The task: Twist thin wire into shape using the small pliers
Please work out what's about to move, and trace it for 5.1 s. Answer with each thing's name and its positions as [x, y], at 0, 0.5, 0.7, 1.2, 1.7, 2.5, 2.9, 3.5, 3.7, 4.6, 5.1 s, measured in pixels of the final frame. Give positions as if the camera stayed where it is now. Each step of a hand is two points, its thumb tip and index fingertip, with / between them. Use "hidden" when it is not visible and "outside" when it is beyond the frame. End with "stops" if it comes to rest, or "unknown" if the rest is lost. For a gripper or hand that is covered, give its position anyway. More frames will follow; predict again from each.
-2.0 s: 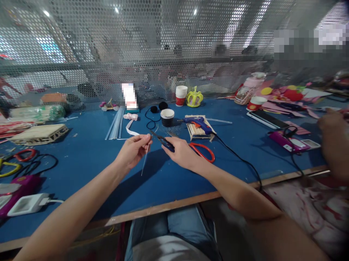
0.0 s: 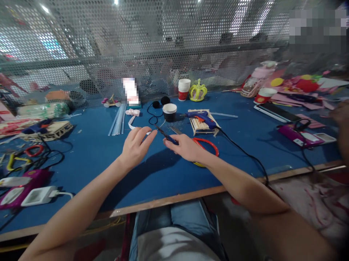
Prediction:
thin metal wire: [158, 130] [152, 140] [158, 128] [156, 131] [159, 127] [161, 126] [156, 131] [155, 133] [158, 129] [160, 126] [160, 127]
left hand: [151, 140]/[157, 134] [155, 134]/[155, 140] [153, 138]/[154, 139] [154, 138]/[154, 137] [153, 138]/[155, 138] [154, 138]/[156, 140] [154, 138]/[154, 139] [156, 134]/[152, 135] [154, 134]/[151, 139] [151, 135]/[151, 125] [151, 139]/[153, 131]
right hand: [164, 141]/[166, 147] [164, 142]/[163, 144] [166, 138]/[166, 143] [165, 143]/[165, 145] [167, 138]/[167, 141] [168, 137]/[167, 139] [165, 142]/[164, 143] [162, 146]/[163, 144] [165, 141]/[165, 142] [166, 138]/[169, 144] [166, 139]/[170, 146]

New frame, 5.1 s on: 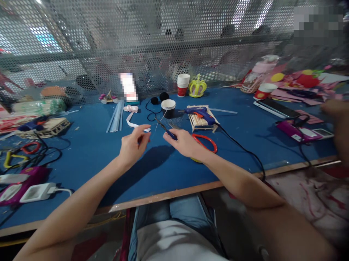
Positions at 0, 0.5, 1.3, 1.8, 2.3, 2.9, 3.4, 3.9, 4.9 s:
left hand: [149, 135]/[151, 127] [153, 135]/[155, 131] [152, 136]/[154, 133] [153, 131]/[154, 138] [152, 133]/[152, 133] [149, 135]/[150, 133] [153, 129]/[152, 136] [147, 133]/[150, 129] [151, 131]/[151, 132]
right hand: [164, 135]/[168, 142] [162, 139]/[164, 143] [163, 138]/[164, 141] [164, 136]/[165, 139] [162, 138]/[165, 141] [165, 135]/[167, 138] [164, 137]/[164, 140] [165, 135]/[166, 139] [161, 140]/[162, 136]

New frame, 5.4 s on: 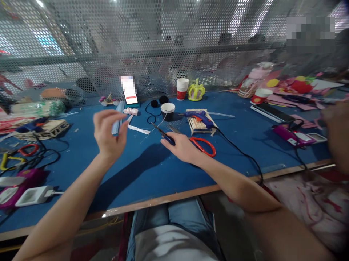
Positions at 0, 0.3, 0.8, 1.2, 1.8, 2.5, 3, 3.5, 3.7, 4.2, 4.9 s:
left hand: [130, 124]/[128, 116] [148, 139]/[152, 136] [153, 132]/[151, 137] [148, 136]/[150, 132] [151, 134]/[150, 136] [152, 133]/[150, 137] [150, 137]/[150, 132] [152, 133]/[151, 138] [148, 133]/[147, 129] [149, 137]/[150, 132] [150, 139]/[150, 137]

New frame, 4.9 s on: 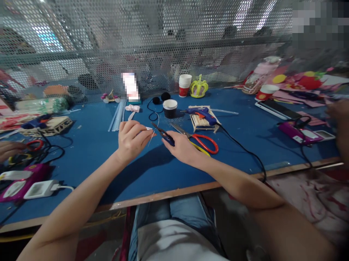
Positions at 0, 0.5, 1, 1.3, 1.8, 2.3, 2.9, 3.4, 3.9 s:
small blue-handled pliers: [166, 137] [166, 139] [166, 136] [166, 139] [166, 138] [167, 135] [165, 147] [172, 159] [172, 159]
thin metal wire: [156, 127] [156, 129] [157, 128] [157, 128] [157, 127] [157, 126] [139, 117] [167, 135] [173, 127]
left hand: [153, 136]/[153, 134] [150, 134]/[152, 135] [152, 135]/[153, 133] [149, 134]/[152, 133] [151, 134]/[153, 133] [153, 133]/[153, 132] [141, 122]/[139, 123] [161, 144]/[163, 142] [165, 150]/[165, 143]
right hand: [164, 141]/[163, 140] [160, 145]/[160, 142] [163, 141]/[164, 138] [160, 144]/[158, 141] [161, 142]/[161, 140] [163, 140]/[164, 137] [161, 154]/[164, 140] [164, 133]/[166, 134] [165, 133]/[166, 134]

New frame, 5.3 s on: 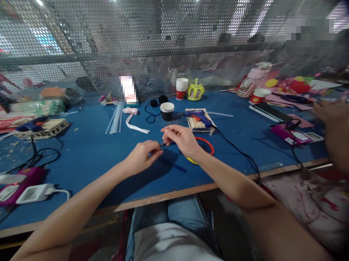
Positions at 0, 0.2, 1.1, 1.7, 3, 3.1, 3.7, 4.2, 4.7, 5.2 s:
small blue-handled pliers: [169, 160] [169, 160] [169, 160] [169, 160] [158, 136] [165, 136] [161, 140] [160, 141] [164, 139] [164, 139]
thin metal wire: [164, 142] [162, 145] [166, 134] [164, 140] [124, 123] [127, 123] [146, 124] [149, 130] [153, 126] [151, 129]
left hand: [161, 152]/[158, 157] [162, 151]/[159, 155] [160, 147]/[158, 150] [158, 145]/[156, 148] [125, 117]/[124, 120] [125, 118]/[125, 121] [141, 128]/[141, 126] [145, 134]/[146, 132] [146, 136]/[144, 131] [147, 132]/[147, 137]
right hand: [165, 130]/[162, 133] [161, 138]/[160, 140] [159, 140]/[160, 143] [159, 140]/[161, 143] [161, 144]/[160, 134] [166, 134]/[161, 129] [160, 146]/[155, 142] [158, 148]/[153, 146] [161, 145]/[156, 135] [163, 145]/[158, 133]

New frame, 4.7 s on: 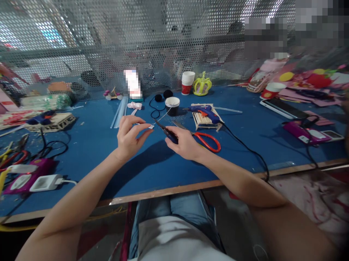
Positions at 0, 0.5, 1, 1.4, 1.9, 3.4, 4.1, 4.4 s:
left hand: [151, 131]/[150, 126] [153, 127]/[152, 131] [153, 132]/[152, 130] [153, 127]/[153, 127] [152, 130]/[155, 127] [155, 129]/[152, 132] stops

